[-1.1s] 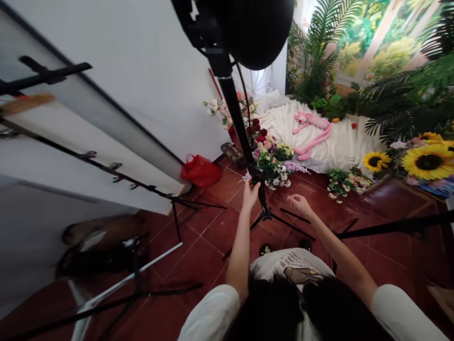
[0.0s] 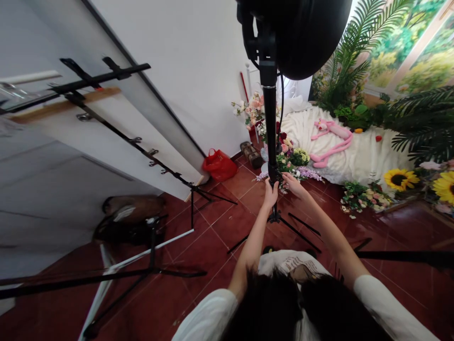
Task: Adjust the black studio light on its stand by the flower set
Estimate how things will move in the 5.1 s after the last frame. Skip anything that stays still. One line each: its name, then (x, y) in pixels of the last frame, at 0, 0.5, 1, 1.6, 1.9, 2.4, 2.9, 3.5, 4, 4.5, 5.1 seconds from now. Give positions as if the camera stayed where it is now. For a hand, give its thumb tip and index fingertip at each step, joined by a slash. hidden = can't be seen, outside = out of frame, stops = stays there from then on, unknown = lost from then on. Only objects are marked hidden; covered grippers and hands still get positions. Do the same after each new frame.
black studio light with round reflector on stand: (269, 81) (269, 83) (272, 80) (273, 62) (270, 67) (270, 71) (271, 70) (272, 73) (271, 71) (270, 81) (270, 79)
right hand: (281, 175)/(280, 175) (284, 187)/(283, 186) (264, 175)/(268, 174) (261, 157)/(268, 163) (260, 151)/(265, 159) (284, 178)/(279, 174) (281, 171)/(279, 171) (275, 173)/(280, 177) (284, 178)/(279, 174) (285, 177)/(281, 177) (283, 172)/(280, 178)

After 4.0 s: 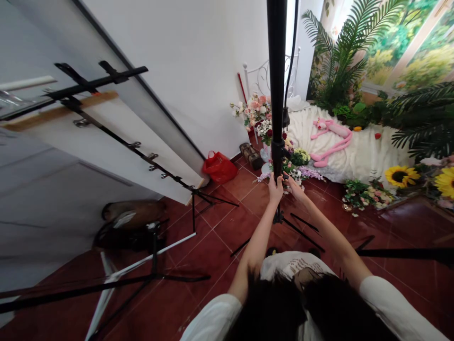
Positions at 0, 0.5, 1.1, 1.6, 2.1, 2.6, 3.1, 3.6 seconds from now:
black studio light with red stripe on stand: (424, 254) (424, 254) (424, 254) (424, 254) (424, 254) (424, 254) outside outside
black studio light with round reflector on stand: (277, 71) (277, 81) (278, 79) (278, 79) (301, 172) stops
left hand: (280, 176)/(281, 177) (280, 176)/(281, 177) (280, 175)/(281, 178) (280, 176)/(282, 177) (286, 198)/(276, 193) (350, 215)/(349, 220) outside outside
right hand: (288, 178)/(283, 174) (289, 177)/(285, 178) (287, 173)/(284, 178) (289, 180)/(289, 183) (350, 222)/(348, 221) (400, 253)/(398, 250) outside outside

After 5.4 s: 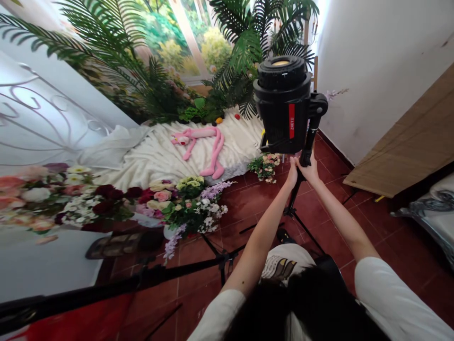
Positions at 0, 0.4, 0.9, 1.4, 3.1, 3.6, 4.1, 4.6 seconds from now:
right hand: (294, 158)/(302, 148) (301, 168)/(308, 157) (308, 193)/(303, 190) (317, 182)/(309, 176) (310, 177)/(306, 179) (307, 180)/(305, 180) (309, 178)/(307, 177) (312, 177)/(308, 175)

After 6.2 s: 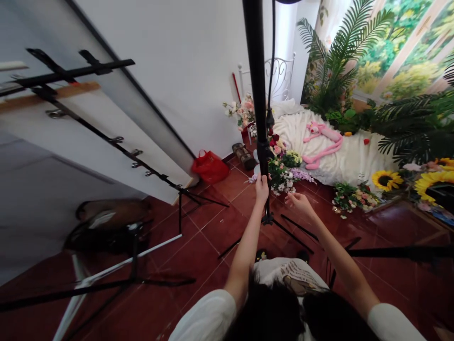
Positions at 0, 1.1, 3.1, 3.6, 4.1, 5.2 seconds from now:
black studio light with round reflector on stand: (258, 71) (260, 66) (260, 62) (262, 73) (262, 84) (261, 84)
left hand: (264, 174)/(269, 178) (265, 174)/(268, 177) (264, 175)/(269, 179) (256, 173)/(267, 172) (258, 179)/(267, 177) (270, 182)/(266, 179)
right hand: (286, 192)/(286, 199) (272, 173)/(275, 180) (271, 169)/(271, 161) (254, 161)/(259, 156) (256, 178)/(261, 174) (275, 175)/(270, 174)

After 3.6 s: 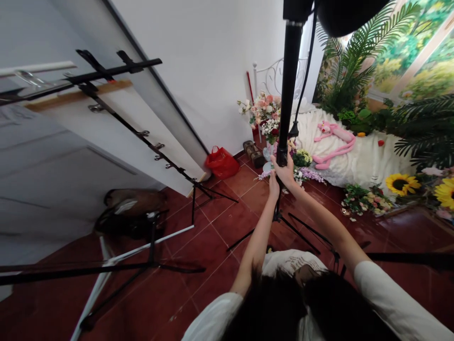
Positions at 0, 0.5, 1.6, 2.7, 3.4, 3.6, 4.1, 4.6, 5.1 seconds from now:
black studio light with round reflector on stand: (289, 71) (287, 81) (286, 82) (286, 81) (290, 80) (290, 81) (288, 81) (286, 166) (286, 166)
left hand: (271, 170)/(281, 169) (272, 175)/(280, 174) (284, 179)/(279, 176) (284, 179)/(279, 176) (284, 179)/(279, 176) (284, 179)/(279, 176) (285, 178)/(279, 175) (291, 200)/(282, 195) (377, 220)/(376, 224)
right hand: (271, 157)/(275, 153) (271, 174)/(275, 170) (289, 173)/(284, 171) (290, 173)/(282, 173) (287, 170)/(280, 173) (287, 169)/(283, 174) (285, 168)/(290, 178) (334, 208)/(333, 208) (404, 258)/(403, 258)

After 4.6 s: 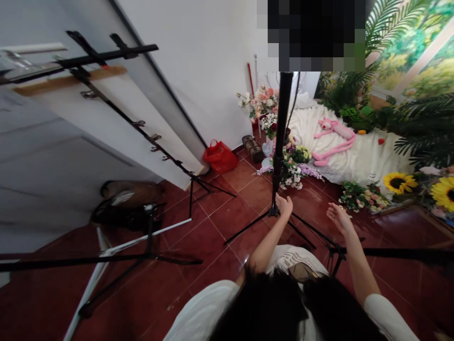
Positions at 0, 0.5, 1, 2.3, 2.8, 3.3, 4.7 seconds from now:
black studio light with red stripe on stand: (422, 255) (422, 255) outside outside outside outside outside
left hand: (289, 194)/(280, 190) (374, 216)/(372, 221) (453, 262)/(448, 254) (449, 261)/(448, 254) (450, 262)/(449, 253) outside outside
right hand: (331, 204)/(330, 203) (398, 254)/(397, 254) outside/(448, 275) (451, 257)/outside outside outside (438, 269)/(447, 273)

